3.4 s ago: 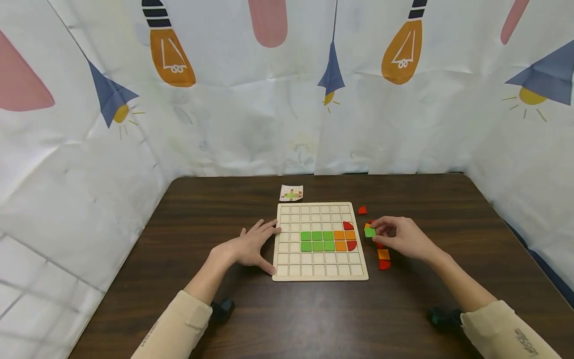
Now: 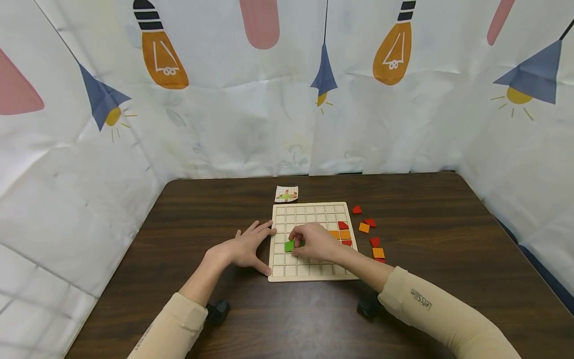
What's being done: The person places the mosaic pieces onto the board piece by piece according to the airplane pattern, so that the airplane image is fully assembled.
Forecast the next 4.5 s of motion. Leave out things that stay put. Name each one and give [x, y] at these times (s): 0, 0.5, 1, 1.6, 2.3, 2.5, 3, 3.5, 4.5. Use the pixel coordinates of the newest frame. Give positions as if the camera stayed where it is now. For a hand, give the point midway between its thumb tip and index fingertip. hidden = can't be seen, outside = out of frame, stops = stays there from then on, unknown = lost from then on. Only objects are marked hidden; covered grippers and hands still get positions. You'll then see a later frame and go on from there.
right hand: [282, 250] [293, 244] [313, 235] [334, 223] [350, 212] stops

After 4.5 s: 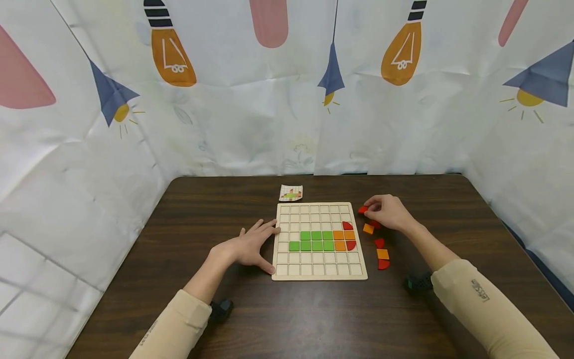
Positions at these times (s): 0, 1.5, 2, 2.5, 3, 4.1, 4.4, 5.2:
red quarter-circle tile: [363, 209] [336, 220] [321, 223] [311, 227] [302, 231] [294, 235] stops
right hand: [358, 212] [329, 223] [315, 226] [303, 230] [294, 234] [285, 238] [286, 238] [315, 236]

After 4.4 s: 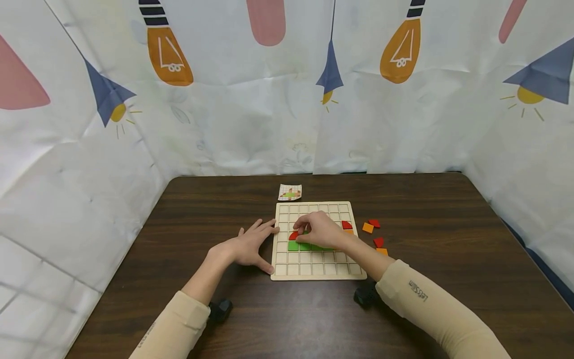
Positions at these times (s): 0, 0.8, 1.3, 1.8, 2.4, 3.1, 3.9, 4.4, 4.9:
red quarter-circle tile: [375, 223] [375, 223] hidden hidden [373, 222] [377, 223] [377, 223] [373, 218] [362, 216]
right hand: [285, 238] [314, 235] [334, 231] [362, 222] [368, 226] [371, 225] [374, 227] [369, 222] [357, 220]

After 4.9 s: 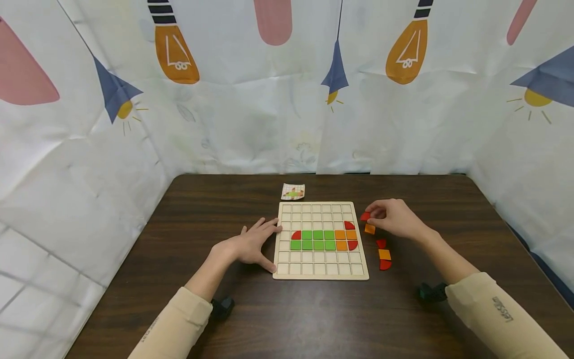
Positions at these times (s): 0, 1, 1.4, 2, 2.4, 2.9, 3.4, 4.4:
red quarter-circle tile: [366, 216] [341, 223] [332, 227] [317, 230] [308, 233] [297, 237] [290, 241] [284, 245]
right hand: [361, 220] [336, 226] [326, 230] [310, 233] [301, 237] [290, 241] [281, 244] [277, 248]

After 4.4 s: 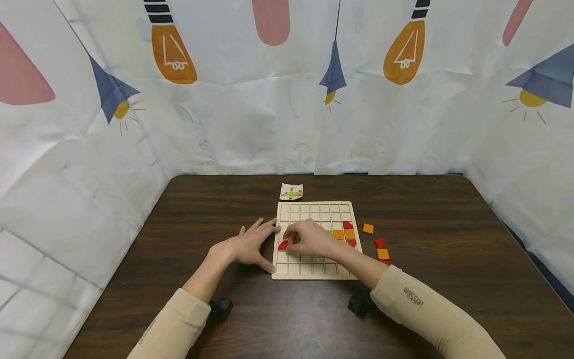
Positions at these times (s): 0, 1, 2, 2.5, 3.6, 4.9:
right hand: [276, 248] [308, 240] [348, 229] [361, 228] [364, 232] [355, 225]

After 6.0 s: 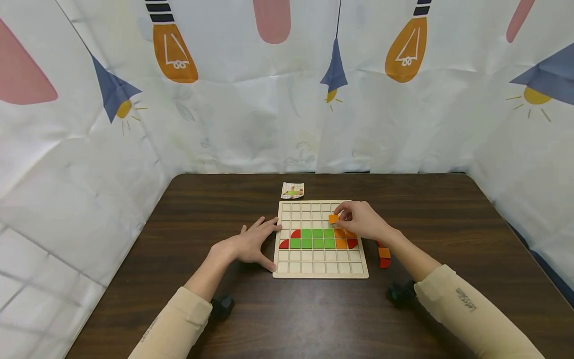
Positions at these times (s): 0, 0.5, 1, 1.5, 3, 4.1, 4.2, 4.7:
orange square tile: [334, 219] [326, 221] [319, 223] stops
red quarter-circle tile: [381, 244] [381, 244] [381, 244] [381, 244] [381, 244] [381, 241] [380, 241] [374, 234]
right hand: [327, 223] [318, 225] [311, 226] [309, 226] [347, 226] [373, 241] [372, 242] [368, 238]

